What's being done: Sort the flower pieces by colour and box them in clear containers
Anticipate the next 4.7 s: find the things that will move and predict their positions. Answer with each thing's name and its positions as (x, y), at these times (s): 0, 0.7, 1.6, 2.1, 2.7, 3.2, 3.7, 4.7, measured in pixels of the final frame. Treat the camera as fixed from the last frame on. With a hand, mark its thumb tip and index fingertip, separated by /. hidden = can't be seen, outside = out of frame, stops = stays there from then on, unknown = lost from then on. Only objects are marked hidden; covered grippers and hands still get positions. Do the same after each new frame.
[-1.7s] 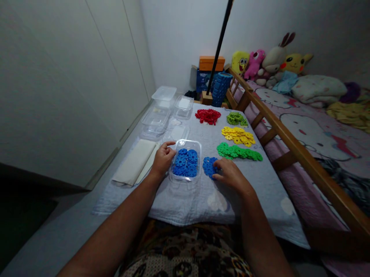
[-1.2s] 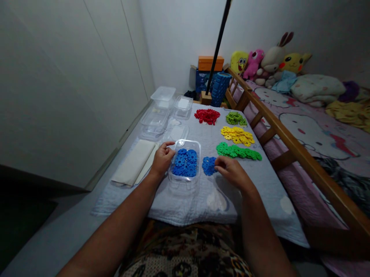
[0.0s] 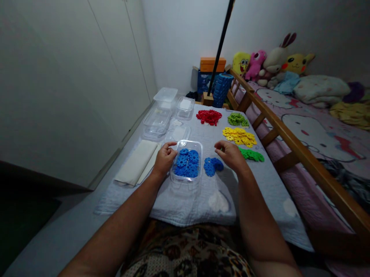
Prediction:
blue flower piece: (219, 165) (218, 164) (183, 161) hidden hidden hidden hidden hidden
blue flower piece: hidden hidden hidden hidden (213, 166) (212, 166) (204, 157) hidden
right hand: (216, 150)/(213, 149) (223, 164)/(221, 164) (189, 162)/(184, 161) (204, 153)/(200, 151) (211, 172)/(210, 166) (211, 171)/(209, 166) (208, 156)/(208, 156) (213, 150)/(209, 148)

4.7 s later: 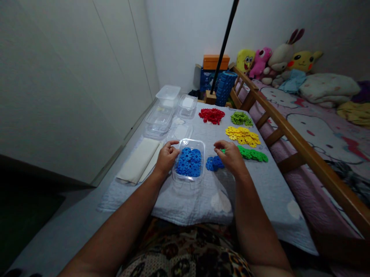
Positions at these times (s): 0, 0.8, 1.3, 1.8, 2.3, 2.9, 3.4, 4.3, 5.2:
blue flower piece: hidden (216, 161) (196, 151) hidden hidden hidden hidden hidden hidden
blue flower piece: hidden hidden hidden (210, 166) (209, 164) (200, 158) (195, 158) hidden hidden
blue flower piece: hidden hidden hidden hidden hidden hidden hidden (218, 160) (193, 157)
right hand: (215, 150)/(212, 147) (218, 163)/(219, 164) (200, 148)/(197, 148) (216, 148)/(212, 146) (210, 167)/(207, 162) (205, 156)/(203, 156) (199, 158)/(195, 158) (218, 163)/(218, 159) (198, 156)/(194, 155)

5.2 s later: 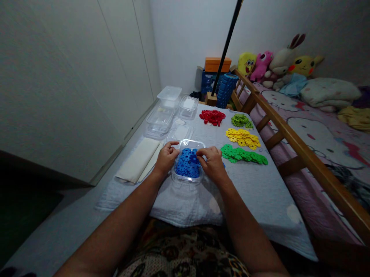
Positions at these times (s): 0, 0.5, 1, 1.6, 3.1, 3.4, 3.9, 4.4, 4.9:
blue flower piece: (210, 161) (210, 161) (210, 160) (208, 148) hidden hidden hidden hidden hidden
blue flower piece: hidden hidden hidden (218, 166) (219, 165) (221, 164) (197, 159) (188, 157) hidden
right hand: (198, 157)/(194, 156) (214, 152)/(210, 151) (210, 162)/(211, 158) (212, 147)/(210, 146) (219, 167)/(218, 164) (218, 168)/(218, 164) (202, 156)/(198, 156) (192, 158)/(187, 158) (202, 152)/(204, 146)

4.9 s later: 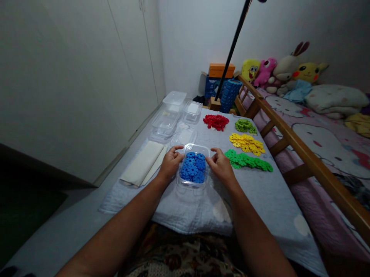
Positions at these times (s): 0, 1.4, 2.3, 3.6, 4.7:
clear plastic container: (194, 167) (203, 162) stops
clear lid with white label: (185, 138) (183, 139) (193, 121) (205, 155) (204, 154)
left hand: (185, 155)/(184, 149) (186, 149)/(186, 151) (192, 147)/(192, 151) (193, 165)/(186, 175) (194, 152)/(193, 151)
right hand: (206, 157)/(208, 151) (217, 153)/(218, 150) (219, 152)/(218, 149) (216, 159)/(217, 151) (213, 158)/(217, 150)

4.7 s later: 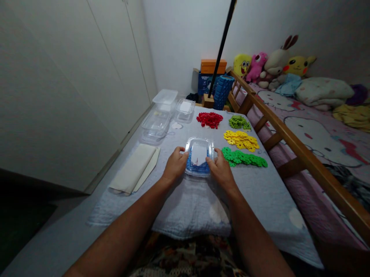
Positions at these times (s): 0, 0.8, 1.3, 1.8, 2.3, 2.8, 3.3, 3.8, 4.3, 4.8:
left hand: (188, 153)/(187, 151) (189, 149)/(188, 146) (189, 149)/(188, 147) (189, 150)/(189, 137) (189, 150)/(190, 137) (188, 149)/(189, 138) (189, 140)/(188, 139) (189, 141)/(189, 142) (193, 143)/(188, 145) (194, 140)/(188, 145)
right hand: (207, 158)/(212, 149) (210, 151)/(210, 146) (210, 152)/(210, 146) (211, 152)/(211, 141) (211, 152)/(207, 142) (209, 152)/(206, 141) (210, 150)/(212, 137) (211, 139)/(210, 143) stops

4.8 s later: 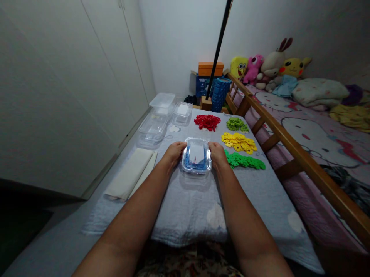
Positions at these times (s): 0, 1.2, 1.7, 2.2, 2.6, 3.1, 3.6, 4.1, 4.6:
clear plastic container: (197, 159) (196, 157) (189, 157) (188, 155) (187, 155) (186, 155) (199, 155) (251, 170) (263, 176)
clear lid with white label: (197, 155) (196, 154) (190, 152) (188, 150) (187, 151) (186, 150) (200, 150) (253, 165) (264, 171)
pile of green flower pieces: (245, 161) (234, 160) (228, 159) (215, 160) (211, 159) (218, 160) stops
left hand: (191, 144)/(185, 148) (188, 156)/(184, 156) (181, 155)/(177, 156) (179, 153)/(177, 153) (177, 153)/(174, 154) (176, 154)/(172, 155) (190, 157)/(185, 158) (245, 171)/(238, 170) (256, 174)/(249, 173)
right hand: (207, 142)/(207, 146) (247, 156)/(249, 155) (232, 158)/(236, 156) (215, 155)/(219, 151) (211, 151)/(212, 147) (198, 156)/(199, 155) (214, 158)/(213, 154) (269, 174)/(266, 170) (281, 179)/(275, 175)

